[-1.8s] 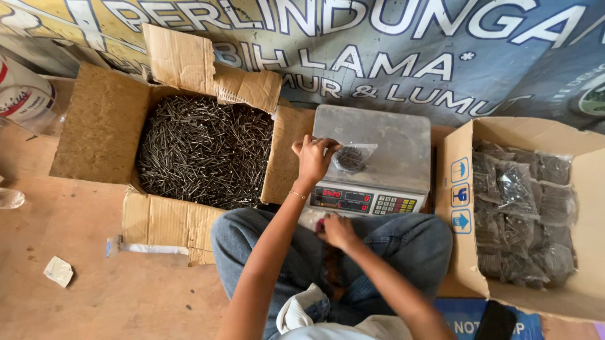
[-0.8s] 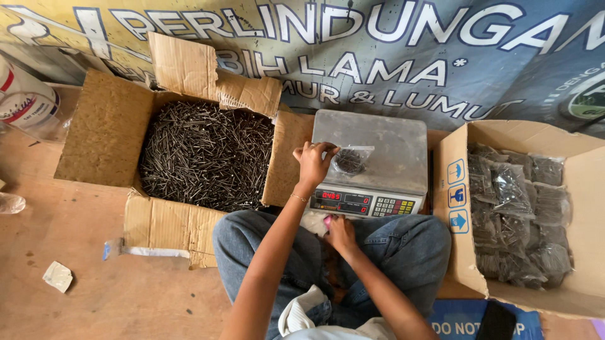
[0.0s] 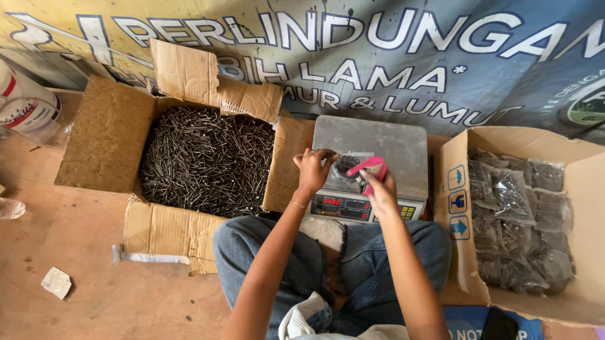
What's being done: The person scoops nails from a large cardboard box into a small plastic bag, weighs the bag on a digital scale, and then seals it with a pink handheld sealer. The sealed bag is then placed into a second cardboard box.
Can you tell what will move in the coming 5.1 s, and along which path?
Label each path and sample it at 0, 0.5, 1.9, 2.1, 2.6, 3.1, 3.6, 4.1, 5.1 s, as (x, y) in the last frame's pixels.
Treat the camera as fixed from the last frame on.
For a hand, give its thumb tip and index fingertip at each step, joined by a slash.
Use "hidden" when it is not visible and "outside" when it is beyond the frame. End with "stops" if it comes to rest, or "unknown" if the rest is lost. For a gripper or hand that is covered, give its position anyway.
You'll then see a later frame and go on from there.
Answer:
small clear bag of nails: (348, 166) (343, 167) (334, 167) (333, 168) (328, 165) (336, 168) (336, 165) (341, 167) (353, 169)
pink handheld sealer: (371, 173) (357, 150) (347, 152) (346, 153) (347, 150) (350, 152) (351, 149) (355, 149) (393, 150)
left hand: (338, 156)/(335, 156) (338, 155)/(335, 155) (333, 157)/(329, 154) (332, 158)/(329, 155) (342, 174)/(334, 152) (340, 169)/(336, 154) (343, 171)/(333, 151) (340, 166)/(335, 152) (356, 158)/(354, 151)
right hand: (362, 169)/(370, 164) (352, 148)/(368, 150) (346, 141)/(354, 147) (344, 141)/(352, 146) (339, 141)/(352, 139) (350, 141)/(353, 145) (344, 141)/(357, 137) (351, 139)/(363, 137) (390, 138)/(406, 135)

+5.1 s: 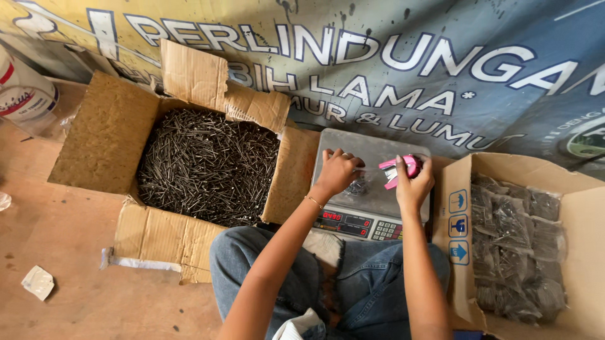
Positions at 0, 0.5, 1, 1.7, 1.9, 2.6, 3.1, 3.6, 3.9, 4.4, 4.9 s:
pink handheld sealer: (400, 169) (392, 166) (394, 176) (389, 184) (390, 184) (400, 175) (388, 171) (380, 170) (377, 171) (371, 170) (371, 170)
left hand: (361, 174)/(360, 166) (360, 175)/(359, 168) (352, 176)/(356, 165) (347, 177)/(350, 166) (358, 183)/(361, 170) (363, 177)/(360, 173) (362, 176)/(360, 173) (361, 176)/(357, 172) stops
right hand: (398, 157)/(414, 155) (386, 155)/(402, 153) (383, 164)/(387, 154) (377, 181)/(375, 176) (378, 180)/(376, 174) (387, 175)/(396, 163) (383, 172)/(392, 159) (378, 171)/(383, 158) (375, 163)/(379, 157) (375, 152)/(376, 155) (375, 152)/(375, 159)

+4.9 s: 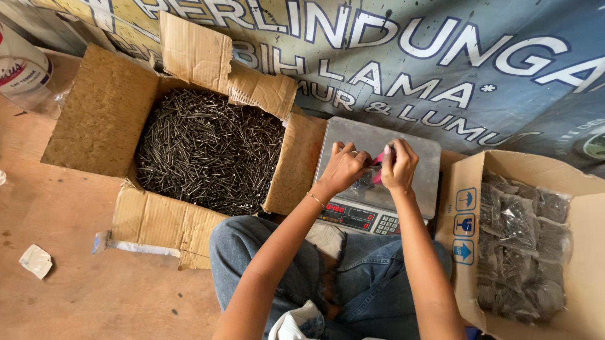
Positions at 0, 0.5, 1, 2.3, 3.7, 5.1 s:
small clear bag of nails: (365, 178) (365, 177) (370, 174) (368, 175) (365, 173) (407, 181)
pink handheld sealer: (382, 163) (383, 162) (382, 163) (401, 162) (324, 260) (324, 260)
left hand: (367, 172)/(365, 159) (368, 172)/(366, 159) (377, 182)/(371, 159) (369, 166)/(369, 161) (368, 163)/(357, 168) (405, 180)/(393, 168)
right hand: (387, 145)/(386, 151) (389, 142)/(389, 151) (389, 143)/(389, 153) (391, 156)/(418, 137) (371, 167)/(372, 175) (421, 178)/(410, 176)

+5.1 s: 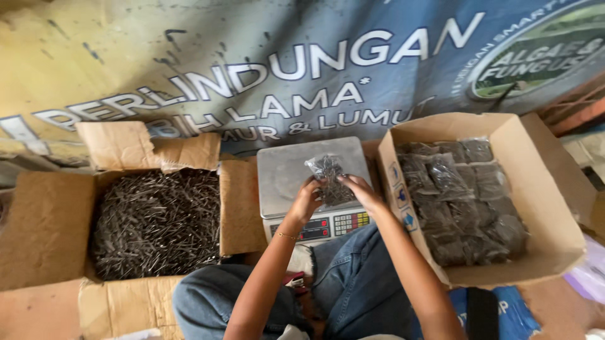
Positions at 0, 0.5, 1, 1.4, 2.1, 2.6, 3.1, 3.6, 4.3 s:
small clear bag of nails: (331, 180) (447, 194) (471, 188) (457, 191) (458, 196) stops
left hand: (324, 180)/(320, 174) (442, 197)/(430, 187) (483, 215)/(464, 174) (449, 215)/(445, 199) (320, 229)/(316, 217) (281, 258)/(280, 259) (283, 258)/(282, 255) stops
right hand: (338, 173)/(334, 175) (462, 198)/(459, 196) (468, 208)/(477, 189) (444, 214)/(460, 193) (321, 225)/(320, 215) (295, 258)/(292, 252) (290, 266)/(292, 259) (290, 259)/(289, 254) (290, 252)/(291, 247)

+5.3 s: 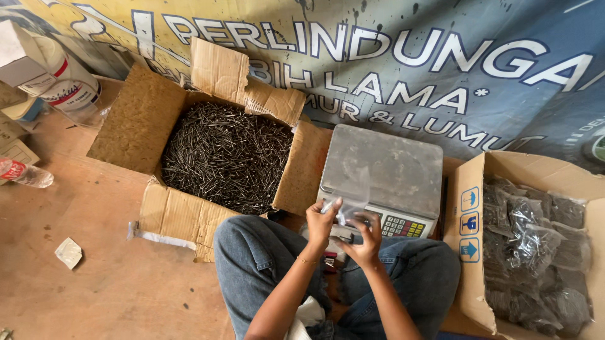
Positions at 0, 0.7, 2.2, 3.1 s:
empty clear plastic bag: (348, 196) (342, 203) (349, 204) (350, 211)
right hand: (331, 236)/(348, 220) (340, 219)/(346, 212) (366, 205)/(364, 199) (364, 213)/(368, 205)

